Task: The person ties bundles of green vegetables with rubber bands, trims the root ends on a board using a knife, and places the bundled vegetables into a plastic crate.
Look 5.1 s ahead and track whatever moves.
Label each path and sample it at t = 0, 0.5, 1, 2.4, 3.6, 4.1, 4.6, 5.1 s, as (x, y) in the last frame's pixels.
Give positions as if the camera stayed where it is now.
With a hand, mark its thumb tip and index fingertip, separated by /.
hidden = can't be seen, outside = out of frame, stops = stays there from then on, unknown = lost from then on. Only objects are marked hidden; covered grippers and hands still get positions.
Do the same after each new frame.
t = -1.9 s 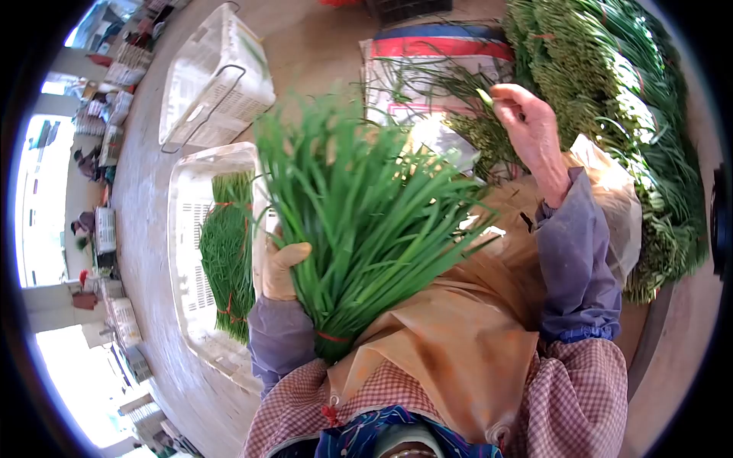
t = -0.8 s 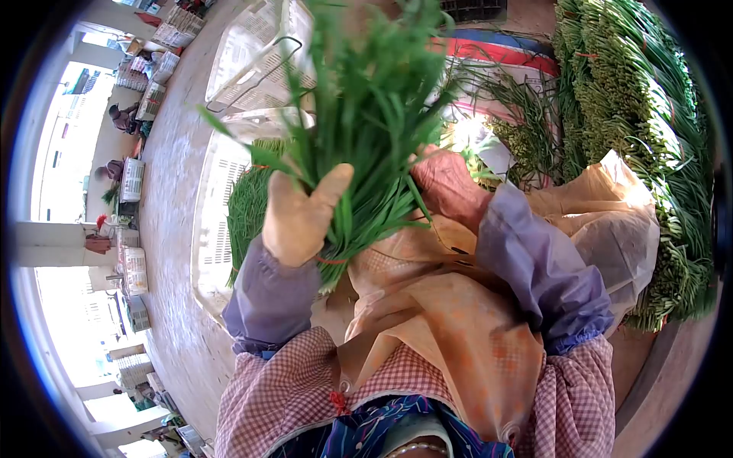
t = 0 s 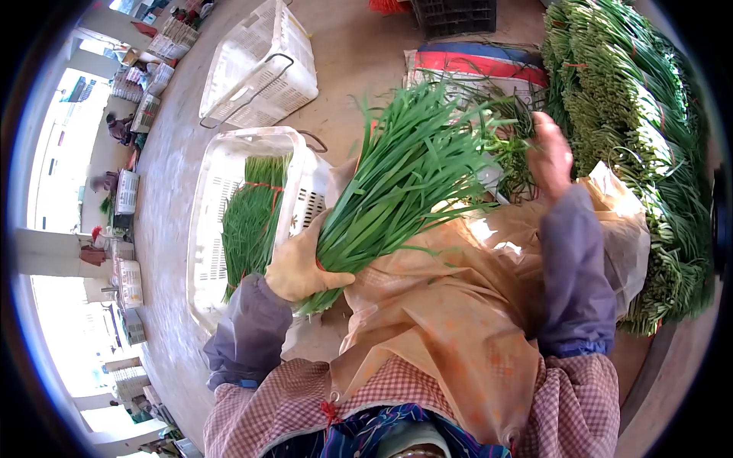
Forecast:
bundle of green chives with red band: (389, 195) (387, 195) (391, 194) (386, 206) (386, 209) (384, 207) (393, 194) (406, 199)
left hand: (349, 278)/(330, 209) (355, 275)/(332, 208) (359, 276)/(333, 210) (351, 286)/(338, 211) (358, 280)/(342, 208) (358, 281)/(336, 210) (351, 283)/(324, 217) (361, 277)/(339, 222)
right hand: (537, 130)/(535, 117) (419, 179)/(408, 168) (493, 130)/(489, 119) (321, 361)/(324, 362) (354, 371)/(346, 362) (354, 310)/(356, 308) (428, 228)/(406, 195) (584, 148)/(584, 137)

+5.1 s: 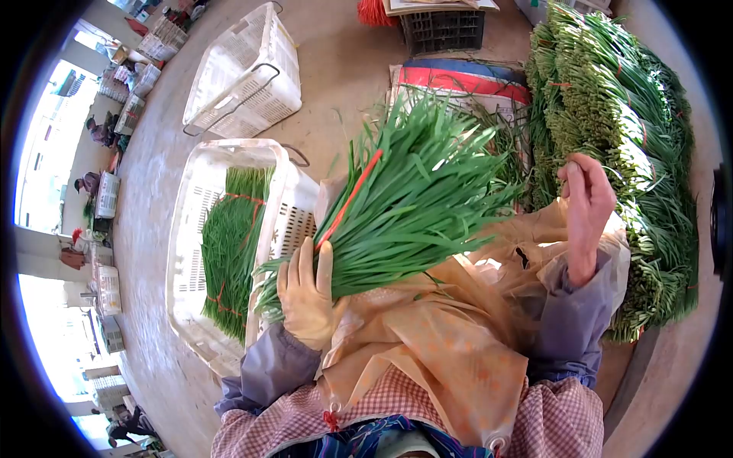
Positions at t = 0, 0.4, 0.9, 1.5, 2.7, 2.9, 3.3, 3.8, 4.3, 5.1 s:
bundle of green chives with red band: (389, 218) (388, 237) (398, 239) (394, 233) (387, 234) (373, 228) (327, 233) (325, 233) (331, 231) (333, 229)
left hand: (344, 294)/(324, 241) (342, 311)/(351, 275) (342, 308)/(351, 277) (337, 314)/(337, 282) (368, 245)/(348, 172) (345, 195)/(331, 166) (284, 230)/(279, 208) (294, 239)/(286, 210) (295, 233)/(288, 210) (307, 221)/(297, 199)
right hand: (566, 169)/(566, 159) (463, 235)/(446, 206) (495, 173)/(491, 157) (491, 122)/(478, 126) (441, 248)/(421, 216) (448, 273)/(431, 240) (429, 295)/(406, 265) (307, 190)/(300, 180) (351, 173)/(338, 171) (349, 263)/(356, 251)

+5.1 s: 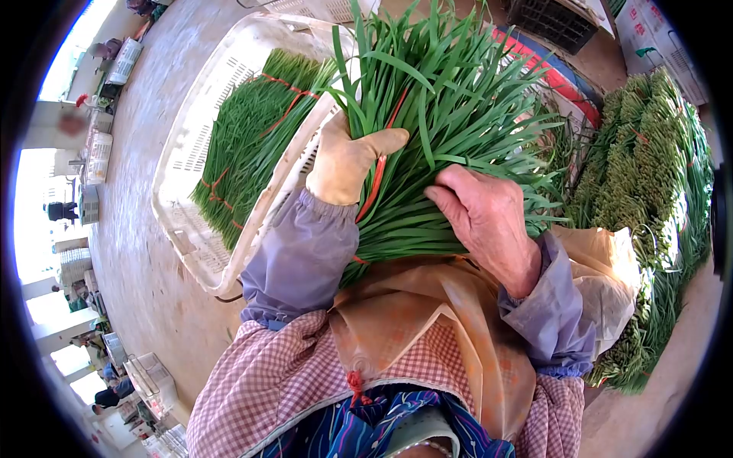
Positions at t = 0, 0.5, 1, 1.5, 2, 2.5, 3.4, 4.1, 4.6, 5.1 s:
bundle of green chives with red band: (429, 155) (429, 156) (423, 151) (420, 152) (421, 155) (427, 151) (434, 176) (417, 174) (475, 183) (475, 178)
left hand: (404, 132)/(397, 101) (402, 128)/(399, 103) (408, 129)/(402, 103) (409, 127)/(404, 101) (412, 128)/(407, 100) (414, 127)/(409, 101) (404, 146)/(391, 103) (391, 144)/(385, 108) (475, 279)/(549, 221) (433, 217)/(479, 148)
right hand: (434, 202)/(450, 192) (471, 171)/(476, 178) (444, 182)/(441, 165) (442, 172)/(442, 156) (438, 170)/(441, 153) (428, 172)/(435, 163) (439, 257)/(459, 246) (426, 265)/(448, 226) (494, 199)/(509, 158) (597, 192)/(595, 185)

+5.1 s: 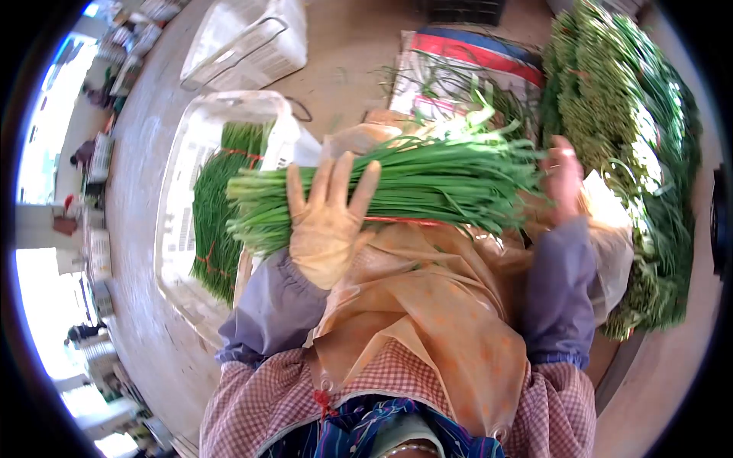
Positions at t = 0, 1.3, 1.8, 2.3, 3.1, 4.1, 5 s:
bundle of green chives with red band: (389, 189) (396, 105) (410, 120) (404, 110) (404, 121) (372, 159) (367, 161)
steel cleaver knife: hidden hidden hidden hidden (468, 138) (462, 103) (431, 122)
left hand: (370, 236)/(377, 163) (409, 118)/(401, 76) (418, 128)/(424, 92) (428, 139)/(408, 83) (417, 131)/(391, 82) (424, 163)/(403, 122) (412, 151)/(402, 131)
right hand: (548, 148)/(544, 143) (435, 136)/(433, 102) (447, 62)/(450, 49) (430, 83)/(443, 76) (486, 133)/(485, 136) (469, 149)/(472, 141) (452, 158)/(460, 160)

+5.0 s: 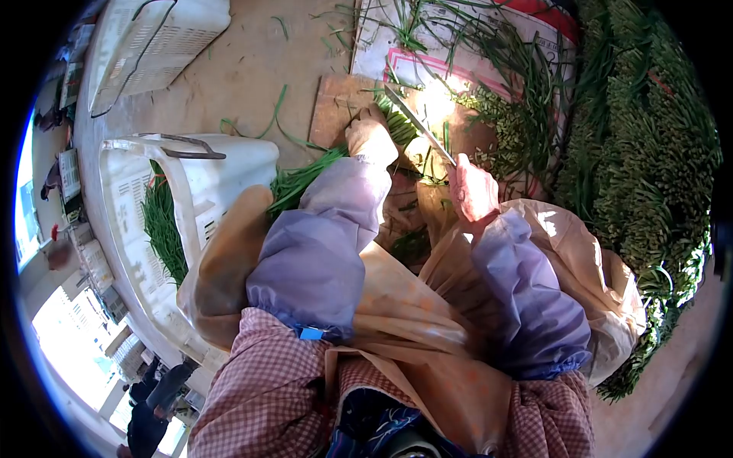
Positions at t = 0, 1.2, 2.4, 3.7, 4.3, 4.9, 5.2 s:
bundle of green chives with red band: (326, 166) (321, 165) (306, 420) (238, 391) (256, 383) (269, 384) (272, 379)
steel cleaver knife: (417, 121) (392, 109) (439, 318) stops
left hand: (389, 142)/(371, 111) (391, 142)/(376, 111) outside/(235, 414) (233, 403)/(202, 352) (332, 411)/(222, 362) (330, 413)/(232, 358) (327, 420)/(246, 341)
right hand: (448, 170)/(460, 171) (414, 141)/(421, 138) (375, 404)/(345, 368) outside outside unknown

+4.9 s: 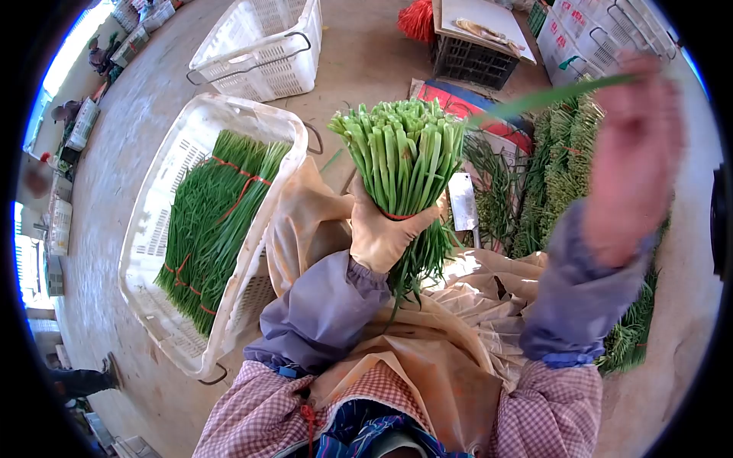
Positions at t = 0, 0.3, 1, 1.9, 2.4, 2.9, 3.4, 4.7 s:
bundle of green chives with red band: (403, 189) (404, 189) (429, 194) (418, 201) (417, 200) (420, 185) (420, 171) (426, 170)
left hand: (435, 208)/(395, 165) (434, 212)/(399, 166) (455, 229)/(436, 174) (416, 231)/(437, 179) (445, 240)/(441, 187) (449, 226)/(416, 162) (440, 213)/(398, 161) (412, 177)/(411, 154)
right hand: (645, 76)/(631, 67) (533, 167)/(533, 130) (645, 131)/(635, 126) (444, 269)/(423, 218) (463, 172)/(473, 165) (469, 208)/(473, 183) (583, 198)/(578, 199) (428, 215)/(431, 200)

